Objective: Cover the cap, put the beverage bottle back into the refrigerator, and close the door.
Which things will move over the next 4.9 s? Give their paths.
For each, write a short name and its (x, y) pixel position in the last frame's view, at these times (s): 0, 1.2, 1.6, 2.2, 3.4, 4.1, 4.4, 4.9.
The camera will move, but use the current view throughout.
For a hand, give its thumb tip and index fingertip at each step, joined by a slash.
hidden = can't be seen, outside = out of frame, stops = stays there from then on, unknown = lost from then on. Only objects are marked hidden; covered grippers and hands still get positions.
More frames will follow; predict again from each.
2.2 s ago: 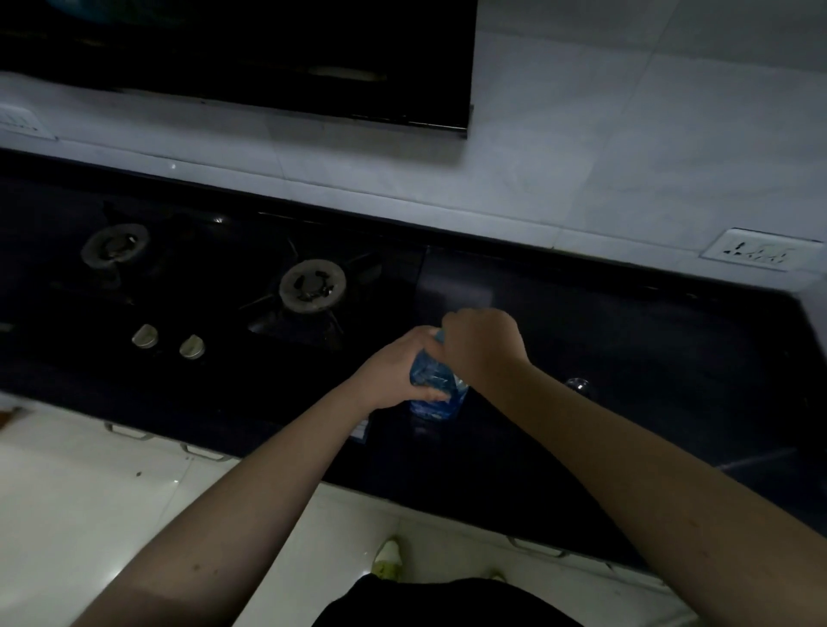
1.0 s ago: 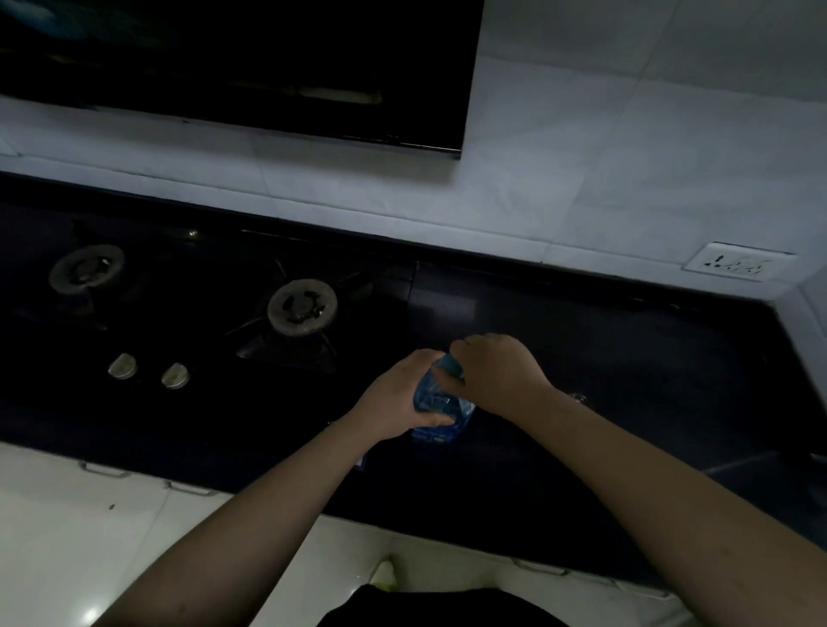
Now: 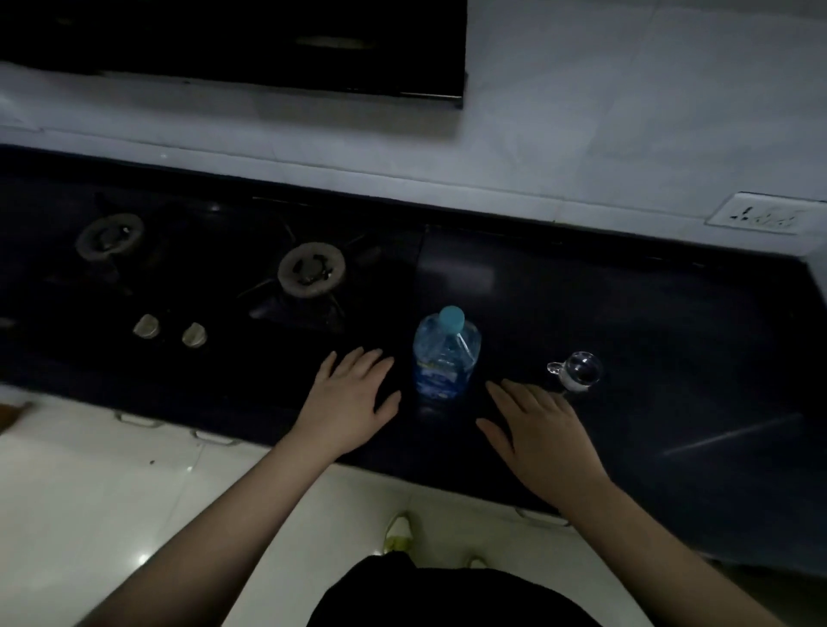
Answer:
left hand: (399, 394)/(389, 356) outside outside outside unknown
right hand: (485, 418)/(499, 394) outside outside outside unknown

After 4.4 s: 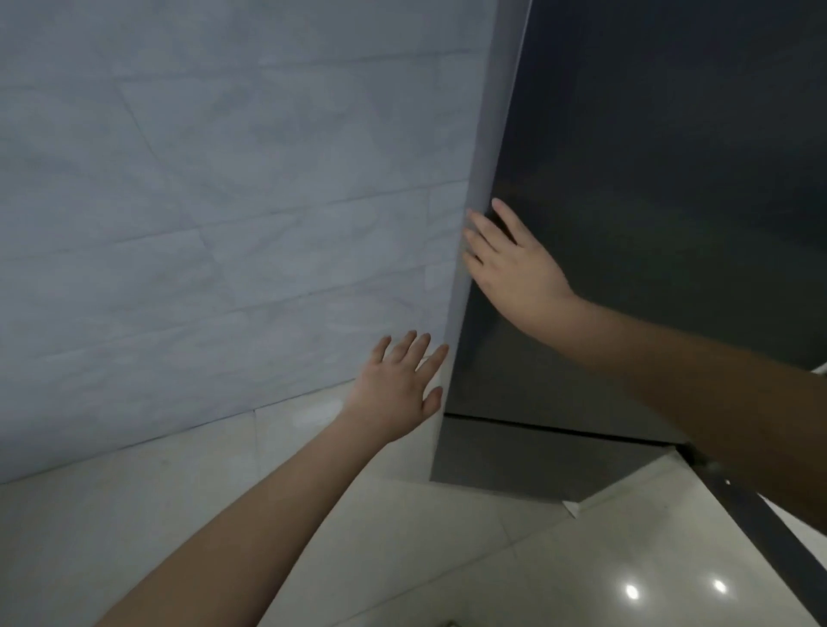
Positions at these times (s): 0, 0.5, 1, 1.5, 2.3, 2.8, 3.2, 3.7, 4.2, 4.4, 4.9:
dark grey refrigerator door: (646, 220) (656, 206) (641, 198) (658, 231) outside outside outside outside outside outside outside
left hand: (441, 384)/(443, 337) (477, 363)/(486, 321) (472, 358)/(468, 304) (458, 441)/(483, 387) (532, 551)/(565, 538) (820, 551)/outside outside outside outside outside outside
right hand: (497, 275)/(472, 234) (482, 252)/(479, 234) (483, 247)/(486, 238) (527, 338)/(506, 312) outside outside outside outside outside outside outside

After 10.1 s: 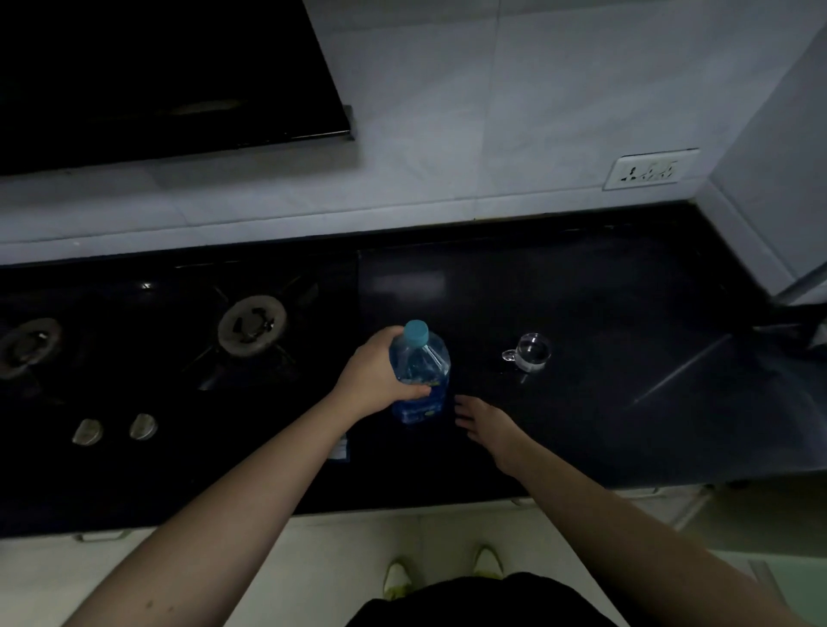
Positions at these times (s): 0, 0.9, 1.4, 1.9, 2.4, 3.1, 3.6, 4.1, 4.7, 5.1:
blue beverage bottle: (420, 375) (425, 374) (375, 452) outside outside outside outside hidden hidden hidden
light blue bottle cap: (416, 331) (409, 320) (339, 413) outside outside hidden hidden hidden hidden hidden
left hand: (434, 392)/(416, 336) (445, 395)/(418, 329) (401, 481)/(350, 411) outside outside unknown
right hand: (463, 403)/(454, 400) (465, 385)/(456, 391) (406, 442)/(406, 445) (299, 620)/(295, 622) outside outside outside outside unknown

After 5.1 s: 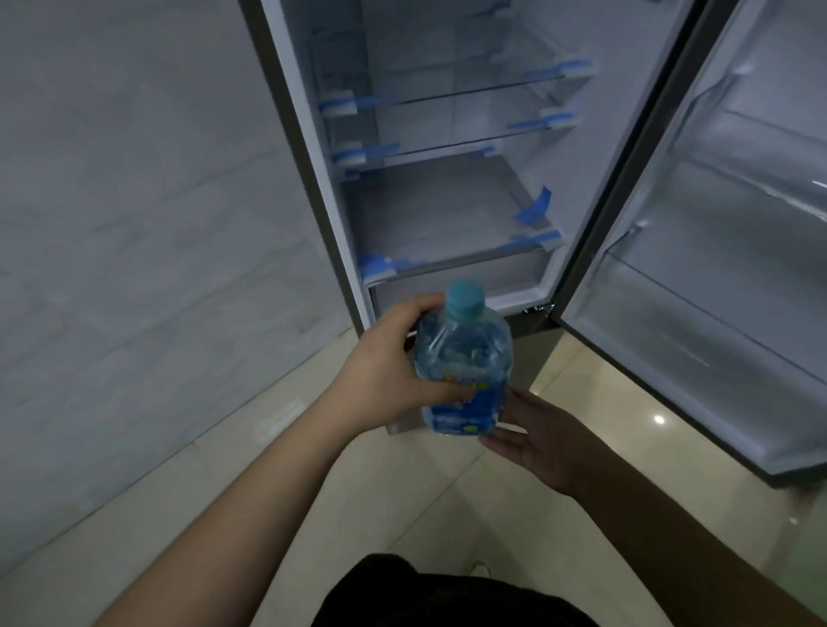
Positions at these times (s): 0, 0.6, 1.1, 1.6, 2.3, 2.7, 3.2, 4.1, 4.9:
blue beverage bottle: (464, 366) (452, 187) (437, 75) outside outside outside (427, 8) stops
light blue bottle cap: (465, 299) (455, 54) outside outside outside outside stops
left hand: (474, 390)/(451, 300) (455, 175)/(427, 98) (435, 42)/outside outside outside outside (425, 3)/outside (417, 151)/(410, 140) (588, 304)/(569, 280)
right hand: (494, 392)/(479, 387) (474, 226)/(456, 232) (462, 123)/(446, 134) (452, 50)/(458, 26) (435, 49)/(442, 32) (433, 49)/(444, 33) (458, 43)/(467, 40) (463, 154)/(468, 146) (643, 326)/(650, 292)

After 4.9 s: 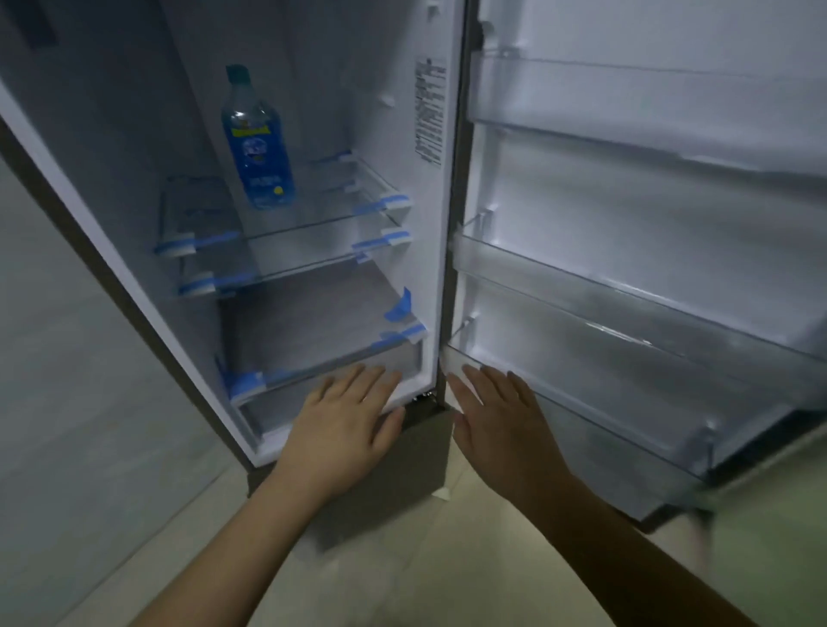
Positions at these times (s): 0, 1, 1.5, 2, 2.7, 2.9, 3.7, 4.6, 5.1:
dark grey refrigerator door: (646, 246) (646, 246) (567, 229) (556, 234) (581, 293) (572, 301) (432, 292) (388, 216) (328, 217)
left hand: (394, 409)/(388, 385) (644, 490)/(635, 428) (806, 438)/(804, 359) (782, 421)/(789, 356) (737, 490)/(677, 436) (648, 492)/(622, 455) (365, 565)/(316, 488) (201, 505)/(74, 405) (106, 393)/outside
right hand: (456, 417)/(458, 384) (628, 554)/(640, 508) (719, 558)/(720, 509) (700, 549)/(698, 489) outside/(620, 567) outside/(613, 613) (521, 603)/(484, 613) (349, 572)/(261, 545) (260, 491)/(212, 446)

